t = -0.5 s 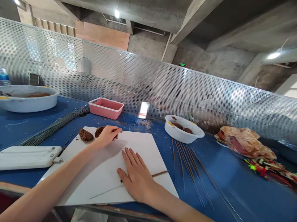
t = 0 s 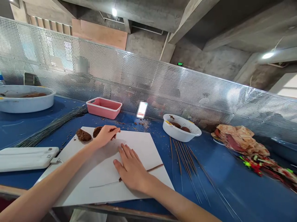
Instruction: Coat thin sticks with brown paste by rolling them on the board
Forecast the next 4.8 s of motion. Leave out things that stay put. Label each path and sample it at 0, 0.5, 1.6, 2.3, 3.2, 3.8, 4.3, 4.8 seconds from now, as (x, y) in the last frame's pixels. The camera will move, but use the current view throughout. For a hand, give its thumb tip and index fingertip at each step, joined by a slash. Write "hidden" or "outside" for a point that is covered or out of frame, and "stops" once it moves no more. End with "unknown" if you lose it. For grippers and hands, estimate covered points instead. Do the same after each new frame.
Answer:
thin stick coated with brown paste: (127, 178) (127, 177) (130, 189) (131, 189) (130, 176) (132, 179) (133, 183) (130, 170)
right hand: (115, 161)/(118, 148) (113, 157)/(117, 145) (108, 178)/(111, 158) (107, 169)/(111, 152) (111, 154)/(112, 144) (108, 169)/(111, 151) (107, 177)/(109, 158) (114, 158)/(117, 146)

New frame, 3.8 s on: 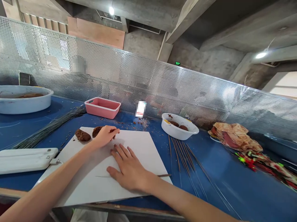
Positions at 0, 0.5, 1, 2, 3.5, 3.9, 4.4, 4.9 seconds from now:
thin stick coated with brown paste: (132, 177) (133, 181) (130, 168) (130, 176) (130, 175) (130, 176) (131, 177) (131, 181)
left hand: (120, 129)/(119, 136) (120, 129)/(118, 135) (120, 129)/(118, 135) (120, 130)/(117, 137) (121, 133)/(115, 140) (121, 134)/(115, 140) (121, 134)/(118, 139) (121, 134)/(118, 139)
right hand: (109, 168)/(111, 150) (107, 176)/(109, 157) (114, 157)/(117, 145) (121, 159)/(125, 144) (167, 165)/(162, 164) (168, 176)/(164, 176) (167, 186)/(164, 190) (164, 190)/(162, 199)

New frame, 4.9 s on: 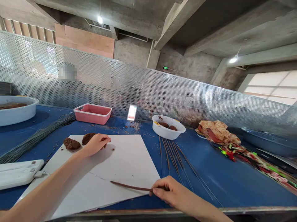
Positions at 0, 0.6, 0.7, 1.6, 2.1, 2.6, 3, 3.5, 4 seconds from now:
thin stick coated with brown paste: (122, 185) (115, 174) (115, 174) (115, 176) (113, 177) (112, 183) (112, 179) (113, 178) (114, 190)
left hand: (112, 139)/(109, 144) (103, 127)/(102, 132) (105, 129)/(104, 135) (107, 132)/(105, 138) (103, 130)/(102, 136) (102, 129)/(101, 134) (98, 127)/(96, 134) (102, 131)/(99, 138) (103, 132)/(101, 139)
right hand: (153, 189)/(152, 199) (140, 153)/(140, 159) (134, 148)/(132, 149) (105, 151)/(116, 143) (99, 161)/(102, 150) (88, 175)/(93, 158) (107, 158)/(113, 146) (108, 152)/(113, 144) (109, 173)/(113, 156)

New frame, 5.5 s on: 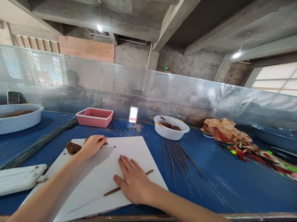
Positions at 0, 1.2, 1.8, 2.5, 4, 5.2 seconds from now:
thin stick coated with brown paste: (115, 191) (117, 190) (115, 191) (114, 184) (114, 185) (113, 181)
right hand: (116, 174)/(119, 158) (93, 182)/(104, 161) (101, 185)/(104, 166) (115, 168)/(117, 154) (91, 174)/(107, 156) (109, 164)/(114, 151)

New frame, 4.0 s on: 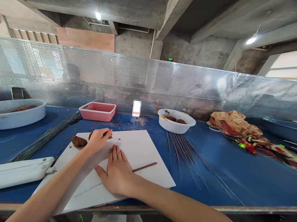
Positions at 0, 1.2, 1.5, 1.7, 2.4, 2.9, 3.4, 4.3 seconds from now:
thin stick coated with brown paste: (119, 177) (118, 173) (116, 173) (116, 174) (117, 172) (117, 167) (117, 163) (118, 165)
right hand: (96, 167)/(111, 150) (114, 157)/(118, 145) (114, 152)/(115, 144) (120, 149)/(119, 143) (125, 164)/(127, 150) (129, 151)/(129, 142) (130, 145)/(133, 138) (125, 150)/(125, 142)

